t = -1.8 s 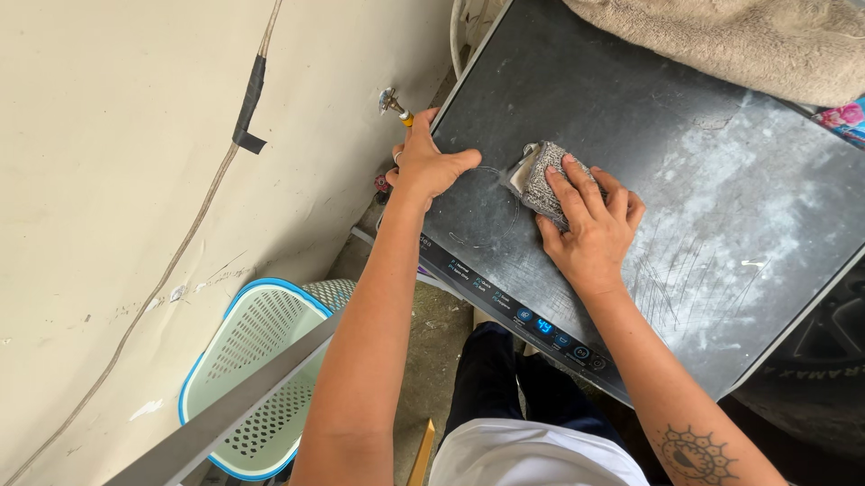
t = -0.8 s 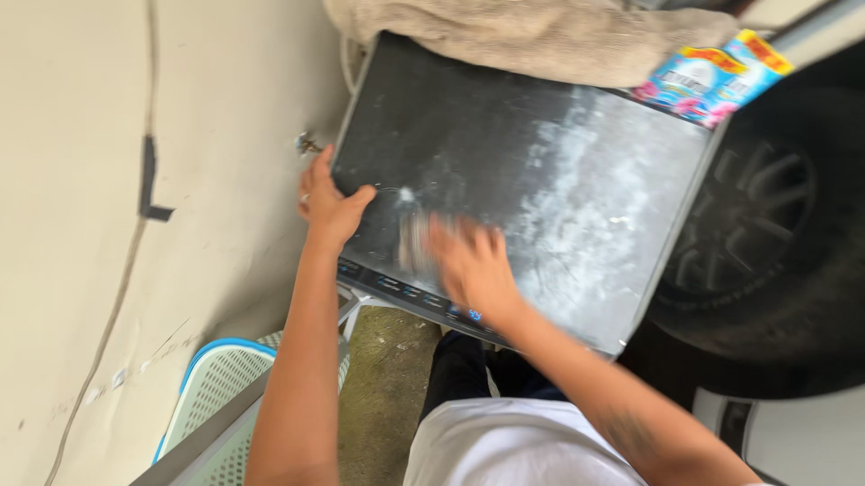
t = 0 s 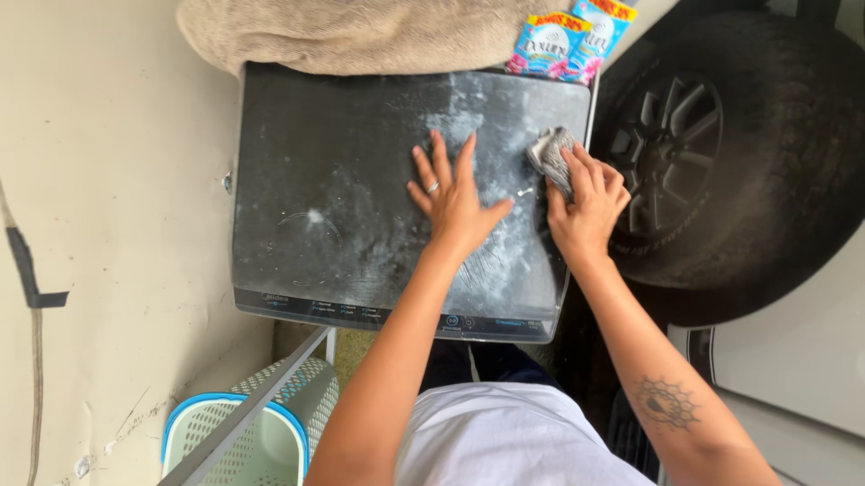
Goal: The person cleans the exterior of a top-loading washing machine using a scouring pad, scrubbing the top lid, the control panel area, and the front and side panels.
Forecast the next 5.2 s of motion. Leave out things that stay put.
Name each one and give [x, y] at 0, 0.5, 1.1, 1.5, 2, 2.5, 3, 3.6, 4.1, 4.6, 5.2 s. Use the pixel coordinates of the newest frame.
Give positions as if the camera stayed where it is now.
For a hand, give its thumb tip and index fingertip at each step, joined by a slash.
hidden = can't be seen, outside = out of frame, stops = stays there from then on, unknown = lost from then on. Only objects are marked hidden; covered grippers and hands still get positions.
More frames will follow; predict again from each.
grey scouring pad: [554, 158] [578, 130] [581, 138] [519, 133] [341, 209] [287, 307] [283, 309] [281, 310] [284, 312] [275, 321] [147, 385]
left hand: [505, 208]/[466, 139] [525, 191]/[474, 111] [521, 191]/[475, 113] [406, 232]/[377, 194] [326, 290]/[261, 273] [310, 300]/[220, 268] [322, 291]/[219, 268] [319, 293]/[218, 268] [306, 283]/[223, 273] [297, 302]/[306, 306] [344, 305]/[275, 286]
right hand: [551, 190]/[561, 153] [551, 183]/[566, 142] [550, 192]/[564, 149] [523, 183]/[514, 150] [426, 225]/[404, 191] [412, 282]/[383, 258] [411, 282]/[382, 257] [411, 281]/[382, 256] [412, 282]/[383, 257] [406, 284]/[380, 255] [310, 293]/[304, 282]

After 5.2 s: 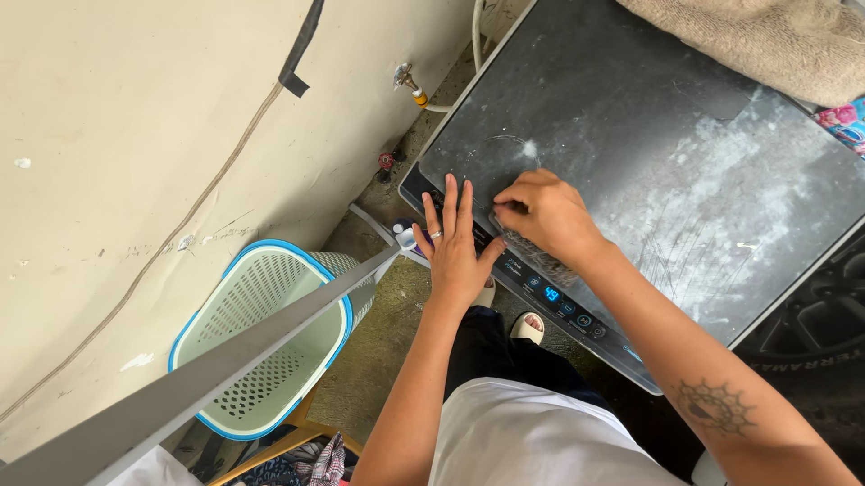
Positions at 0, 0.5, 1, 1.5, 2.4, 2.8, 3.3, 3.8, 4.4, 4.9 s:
right hand: [506, 214]/[506, 200] [500, 211]/[499, 203] [499, 210]/[503, 204] [499, 208]/[503, 203] [486, 197]/[492, 195] [480, 188]/[483, 184] [470, 173]/[477, 169] [469, 169]/[478, 165] [475, 149]/[489, 149] [475, 152]/[492, 153]

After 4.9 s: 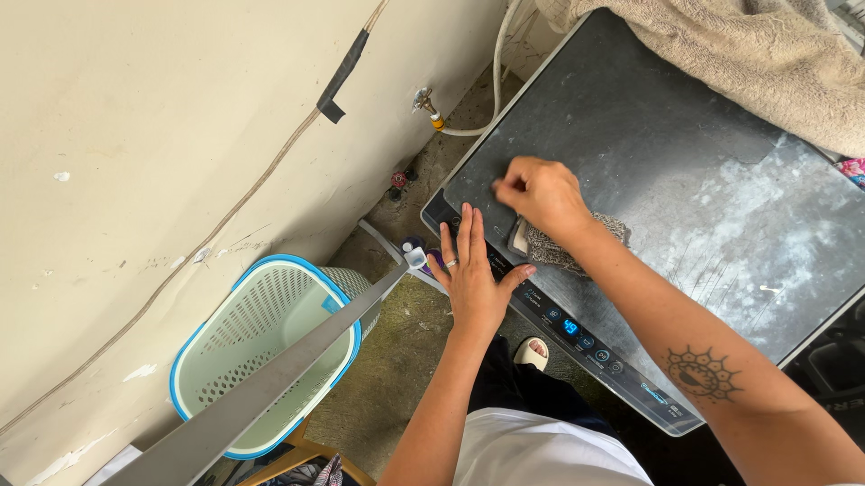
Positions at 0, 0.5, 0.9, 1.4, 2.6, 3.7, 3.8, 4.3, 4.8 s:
left hand: [537, 271]/[474, 209] [534, 270]/[474, 209] [530, 266]/[533, 229] [532, 268]/[540, 244] stops
right hand: [497, 186]/[514, 188] [494, 188]/[511, 189] [551, 223]/[562, 215] [558, 211]/[565, 206] [552, 177]/[561, 177] [548, 178]/[555, 181] [562, 200]/[569, 200] [563, 212]/[567, 208] [560, 217]/[570, 207]

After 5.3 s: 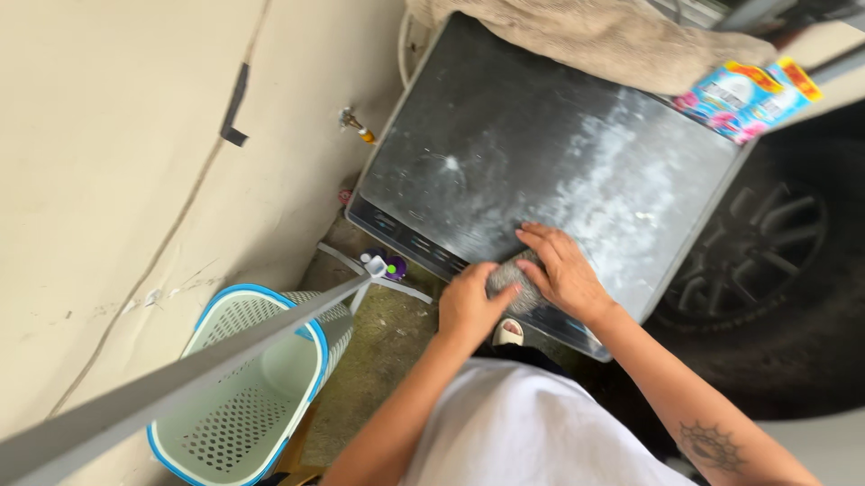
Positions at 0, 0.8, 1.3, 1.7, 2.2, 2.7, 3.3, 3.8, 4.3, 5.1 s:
grey scouring pad: [516, 281] [766, 432] [792, 438] [744, 221] [495, 150] [374, 120] [733, 145] [764, 226] [769, 306] outside
left hand: [518, 283]/[499, 268] [595, 315]/[585, 273] [606, 324]/[599, 299] [526, 274]/[482, 226] [479, 254]/[390, 203] [481, 254]/[390, 205] [500, 251]/[465, 189] [571, 288]/[558, 190] [569, 287]/[553, 189] [634, 337]/[622, 325]
right hand: [517, 271]/[519, 232] [609, 317]/[620, 283] [610, 316]/[628, 276] [646, 226]/[656, 198] [493, 197]/[490, 165] [422, 184]/[405, 151] [653, 229]/[652, 198] [654, 277]/[654, 252] [636, 339]/[650, 302] [698, 303]/[714, 289]

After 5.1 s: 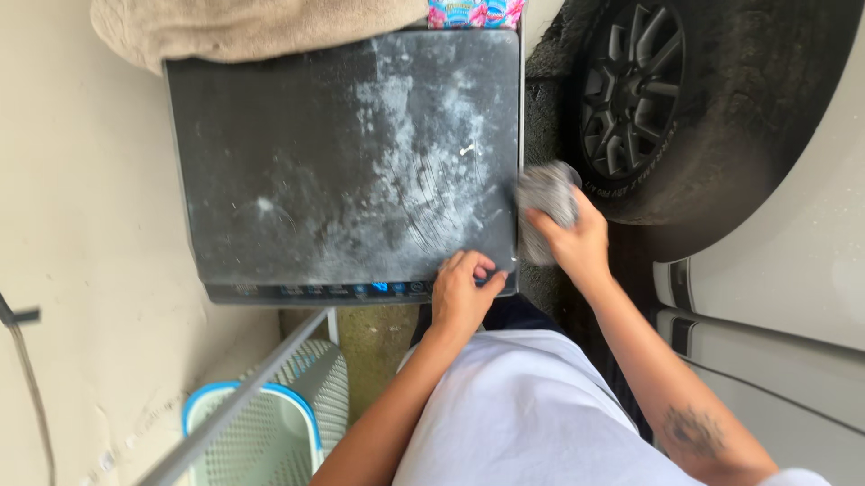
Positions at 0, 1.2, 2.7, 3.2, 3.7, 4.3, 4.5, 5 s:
grey scouring pad: [545, 209] [501, 178] [502, 177] [504, 179] [504, 179] [501, 117] [472, 169] [446, 242]
left hand: [502, 274]/[487, 268] [518, 251]/[493, 248] [527, 250]/[529, 273] [519, 248]/[527, 258] [519, 249]/[525, 255] [516, 258]/[522, 256] [515, 257]/[521, 255] [512, 263]/[514, 263]
right hand: [529, 214]/[538, 191] [501, 194]/[493, 167] [502, 192]/[493, 166] [502, 194]/[494, 169] [502, 194]/[493, 167] [509, 137]/[499, 114] [506, 170]/[490, 156] [475, 220]/[456, 200]

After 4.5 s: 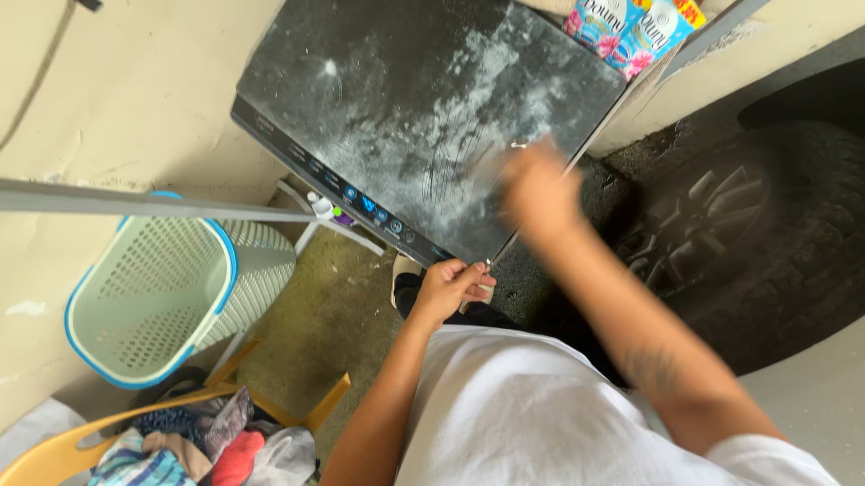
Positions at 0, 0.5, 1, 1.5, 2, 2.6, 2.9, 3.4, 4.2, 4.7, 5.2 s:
grey scouring pad: [497, 170] [433, 209] [416, 215] [403, 218] [505, 80] [451, 161] [408, 218] [459, 206] [498, 52] [406, 62] [278, 94]
dark washing machine lid: [427, 109] [427, 109] [427, 109] [411, 100] [414, 20] [401, 56] [421, 103] [417, 93] stops
left hand: [479, 267]/[485, 273] [472, 270]/[475, 275] [391, 226]/[388, 250] [386, 232]/[380, 256] [389, 229]/[385, 254] [391, 228]/[386, 254] [390, 230]/[386, 254] [389, 229]/[385, 253] [319, 150]/[265, 102] [303, 133]/[252, 82] [295, 132]/[226, 73]
right hand: [523, 191]/[519, 171] [468, 210]/[466, 182] [416, 250]/[421, 194] [413, 253]/[406, 193] [494, 140]/[515, 39] [452, 208]/[454, 125] [416, 250]/[409, 194] [434, 209]/[462, 194] [497, 92]/[499, 64] [409, 107]/[406, 78] [308, 111]/[289, 67]

